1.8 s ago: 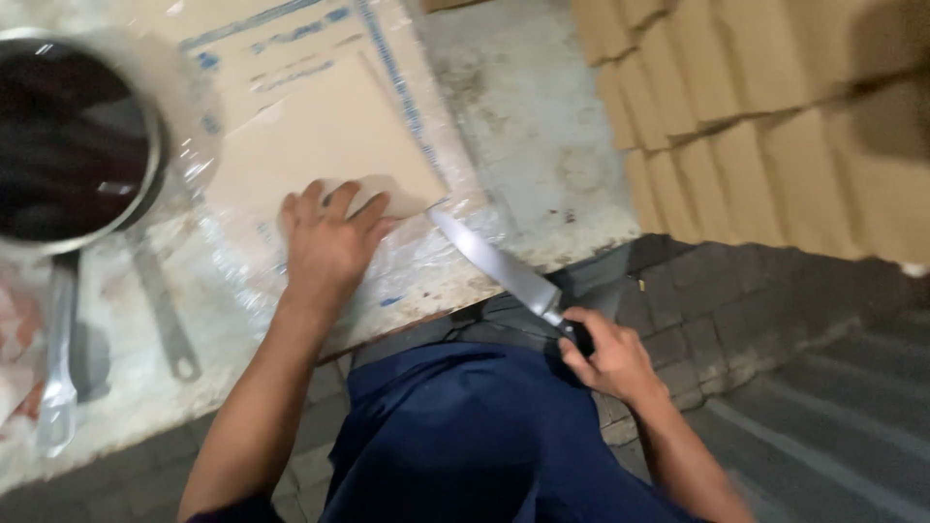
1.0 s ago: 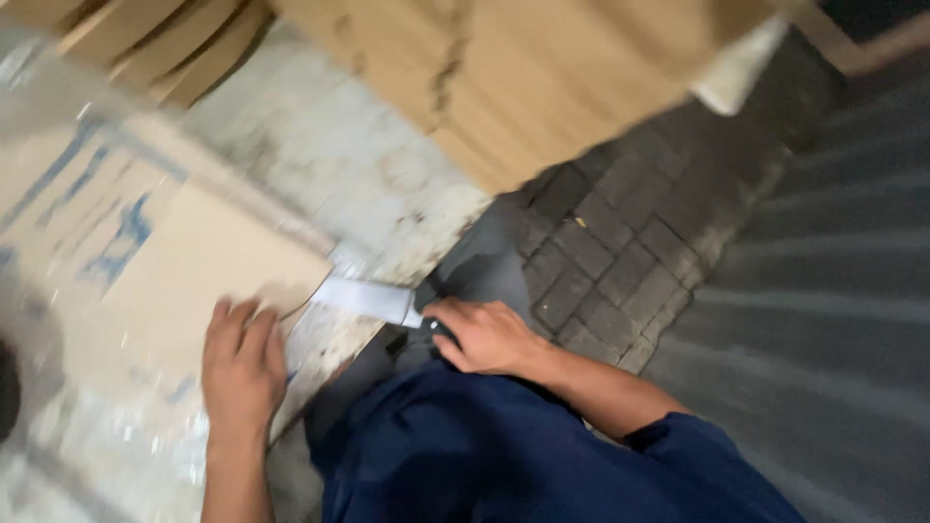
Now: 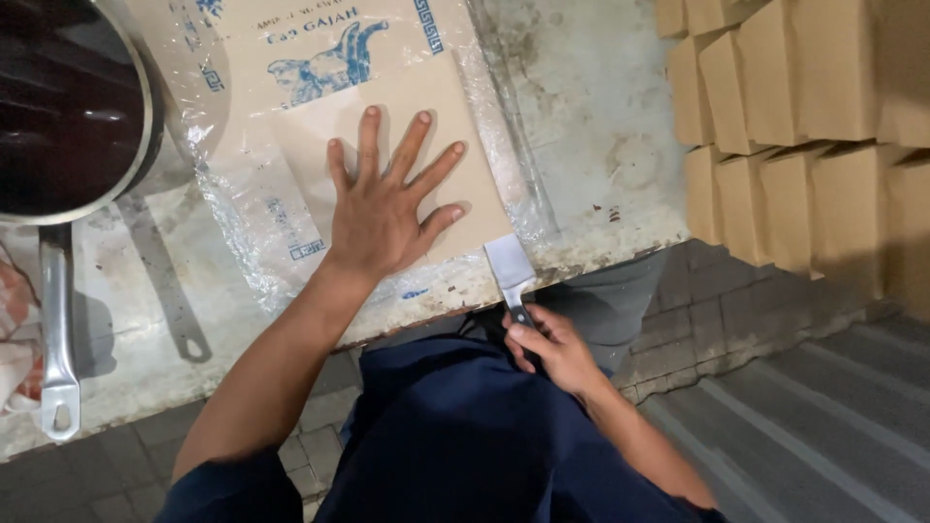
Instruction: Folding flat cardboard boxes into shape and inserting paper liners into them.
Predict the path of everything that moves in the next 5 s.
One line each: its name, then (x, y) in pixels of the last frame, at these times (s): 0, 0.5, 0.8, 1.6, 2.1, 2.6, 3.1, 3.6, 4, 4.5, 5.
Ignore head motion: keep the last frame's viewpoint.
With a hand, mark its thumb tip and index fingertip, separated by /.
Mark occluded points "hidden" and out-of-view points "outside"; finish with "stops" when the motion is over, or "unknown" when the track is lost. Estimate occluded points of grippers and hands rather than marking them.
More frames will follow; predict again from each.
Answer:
chef's knife with black handle: (504, 253) (514, 256) (525, 278) (527, 258) (605, 224) (576, 125) (582, 140) stops
brown paper liner strip: (443, 163) (444, 161) (454, 217) (465, 224) (453, 223) (407, 166) (434, 179) (508, 198) (564, 109) (557, 106) (597, 177)
brown paper liner sheet: (320, 160) (318, 160) (339, 232) (346, 246) (311, 288) (241, 297) stops
brown cardboard food box: hidden hidden hidden hidden hidden hidden hidden hidden outside (532, 215) (491, 265)
left hand: (461, 209)/(461, 148) (459, 218)/(466, 157) (478, 265)/(481, 202) (491, 243)/(500, 182) (469, 229)/(441, 132) (408, 167)/(403, 76) (439, 193)/(439, 146) outside outside (498, 313)/(492, 251) (427, 200)/(456, 176)
right hand: (511, 327)/(504, 325) (517, 330)/(509, 330) (526, 345)/(520, 349) (515, 329)/(509, 330) (596, 319)/(600, 288) (618, 219)/(636, 178) (495, 228)/(532, 132) (537, 207)/(578, 144) (530, 209)/(558, 143) (536, 274)/(606, 147) (607, 258)/(592, 213)

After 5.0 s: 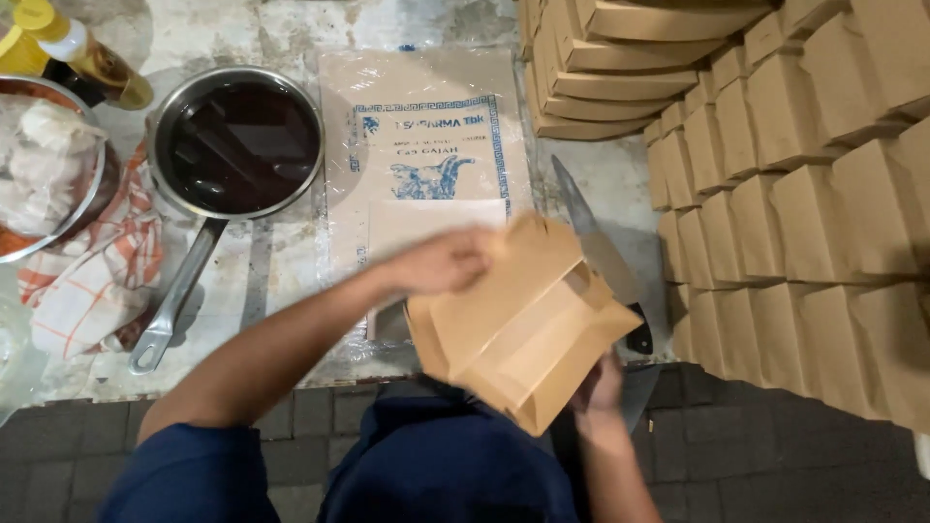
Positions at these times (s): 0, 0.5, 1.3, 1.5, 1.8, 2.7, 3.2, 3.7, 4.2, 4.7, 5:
brown paper liner strip: (603, 276) (593, 252) (498, 282) (501, 282) (499, 282) (485, 270) stops
brown cardboard food box: (516, 323) (485, 239) (482, 235) (483, 235) (487, 237) stops
left hand: (486, 255)/(507, 247) (513, 151)/(517, 134) (452, 287)/(426, 259) (448, 282)/(418, 261) (444, 285)/(419, 245) (441, 253)/(453, 228) (424, 265)/(423, 274) (420, 261)/(418, 266) (437, 255)/(430, 227) (424, 261)/(416, 229) (420, 256)/(413, 234)
right hand: (605, 336)/(597, 303) (584, 308)/(573, 305) (540, 305)/(538, 321) (543, 307)/(538, 317) (528, 318)/(516, 316) (491, 342)/(497, 308) (499, 355)/(509, 319) (502, 355)/(513, 325) (509, 330)/(515, 320) (512, 328)/(515, 312) (515, 324)/(520, 318)

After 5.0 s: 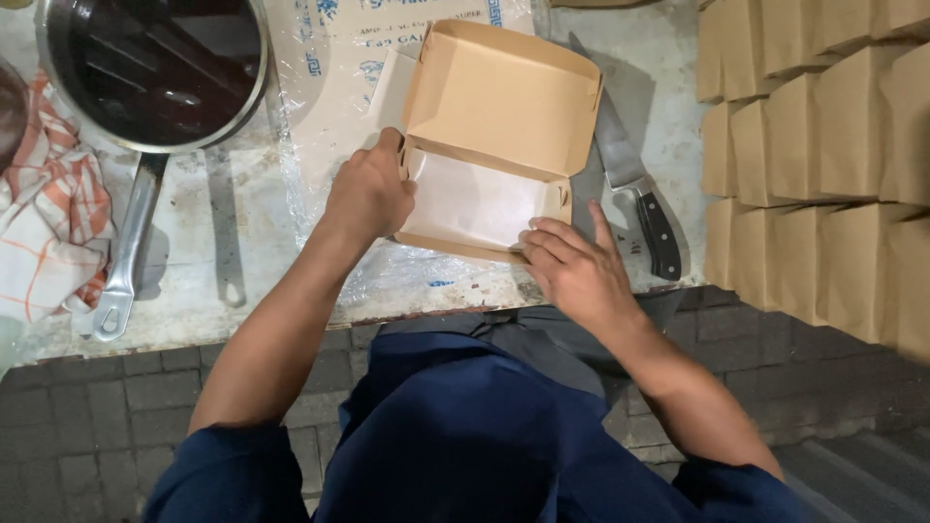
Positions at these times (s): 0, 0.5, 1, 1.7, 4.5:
brown paper liner strip: (477, 202) (475, 202) (503, 199) hidden hidden
brown paper liner sheet: (389, 102) (389, 102) (389, 102) (389, 102) (470, 227)
brown cardboard food box: (490, 153) (489, 150) (507, 160) (515, 173) hidden
left hand: (406, 183)/(395, 155) (427, 174)/(395, 124) (431, 185)/(439, 116) (480, 253)/(461, 186) unknown
right hand: (521, 259)/(526, 252) (516, 255)/(528, 248) (562, 234)/(619, 185) (487, 263)/(513, 207) (540, 259)/(581, 215)

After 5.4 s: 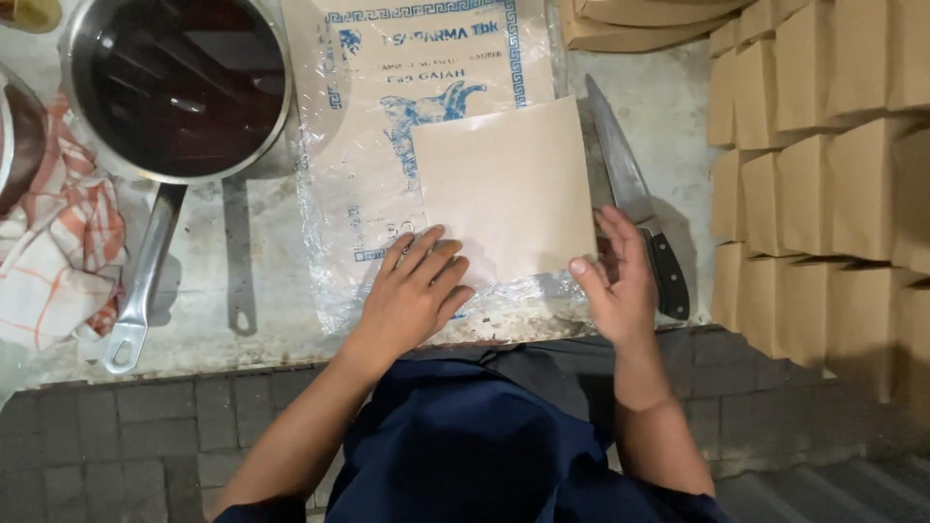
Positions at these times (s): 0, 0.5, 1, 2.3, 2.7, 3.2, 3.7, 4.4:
brown paper liner sheet: (504, 193) (494, 192) (484, 189) (482, 188) (482, 190) (486, 193) (489, 184) (481, 160)
left hand: (471, 287)/(466, 264) (465, 268)/(467, 254) (462, 267)/(454, 232) (456, 258)/(450, 229) (461, 227)/(489, 189) (453, 228)/(522, 174) (456, 216)/(520, 114) (451, 190)/(514, 88)
right hand: (576, 261)/(611, 211) (475, 293)/(493, 223) (457, 286)/(473, 218) (449, 288)/(465, 221) (447, 300)/(463, 227) (450, 301)/(459, 235) (463, 286)/(469, 227) (502, 338)/(517, 271)

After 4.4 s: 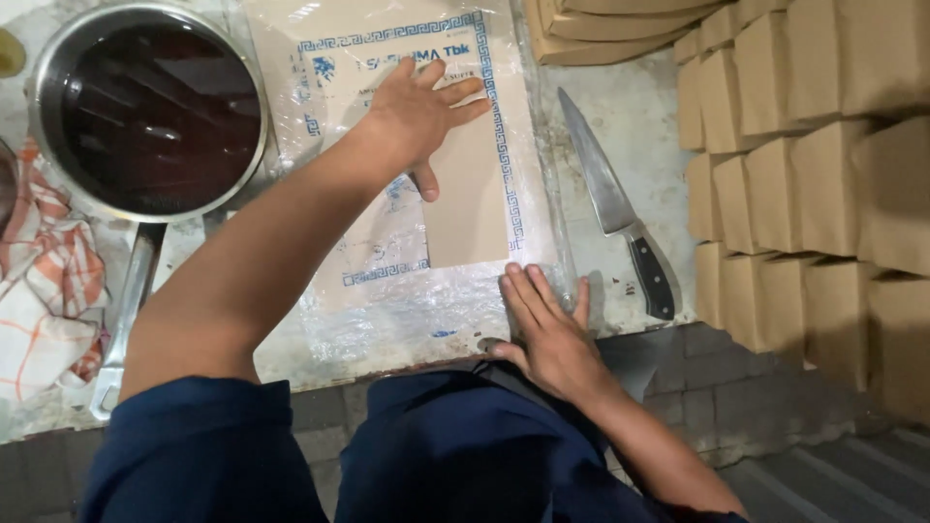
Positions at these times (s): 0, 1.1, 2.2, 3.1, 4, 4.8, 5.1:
chef's knife with black handle: (612, 205) (585, 347) (572, 353) (574, 358) (540, 327) (519, 315) (527, 315)
brown paper liner sheet: (461, 174) (460, 205) (467, 203) (475, 198) (491, 211) (494, 228) (493, 228)
left hand: (432, 207)/(487, 103) (477, 279)/(462, 221) (484, 284)/(468, 231) (505, 282)/(498, 197) (529, 283)/(514, 183) (543, 230)/(527, 179) (540, 233)/(525, 179)
right hand: (494, 349)/(504, 282) (606, 407)/(612, 382) (585, 406)/(595, 388) (587, 434)/(590, 414) (551, 397)/(547, 385) (525, 359)/(507, 372) (530, 363)/(512, 373)

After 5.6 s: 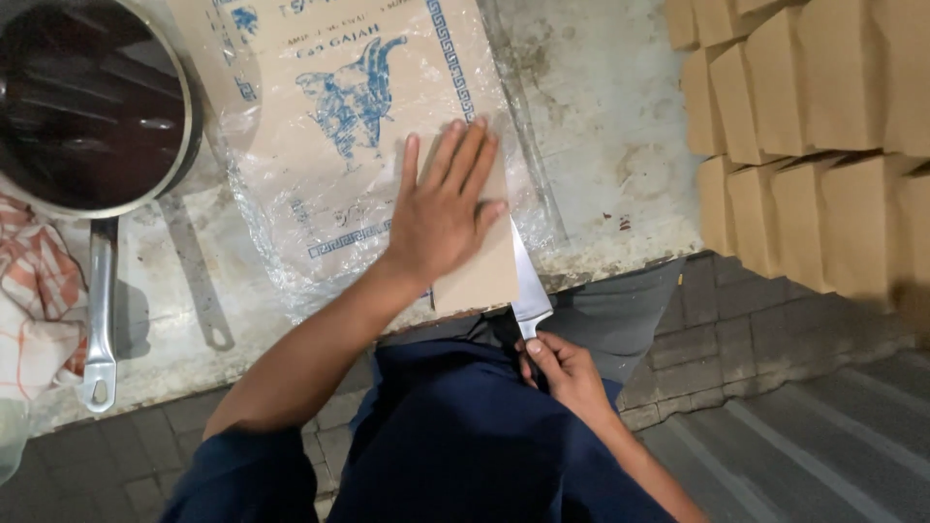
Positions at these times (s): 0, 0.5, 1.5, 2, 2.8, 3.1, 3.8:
chef's knife with black handle: (529, 285) (524, 255) (571, 135) stops
brown paper liner sheet: (468, 221) (467, 221) (443, 171) (457, 155) (617, 170) (599, 140) (606, 176)
brown paper liner strip: hidden hidden hidden hidden hidden (620, 223) (651, 198)
brown cardboard food box: hidden hidden hidden hidden (364, 149) (397, 173) (457, 221)
left hand: (505, 209)/(492, 146) (501, 204)/(489, 143) (369, 100)/(370, 135) unknown
right hand: (528, 338)/(512, 352) (526, 307)/(510, 320) (600, 206)/(620, 170) (494, 202)/(535, 140) (709, 187)/(739, 177) (692, 171)/(699, 170) (494, 245)/(551, 162)

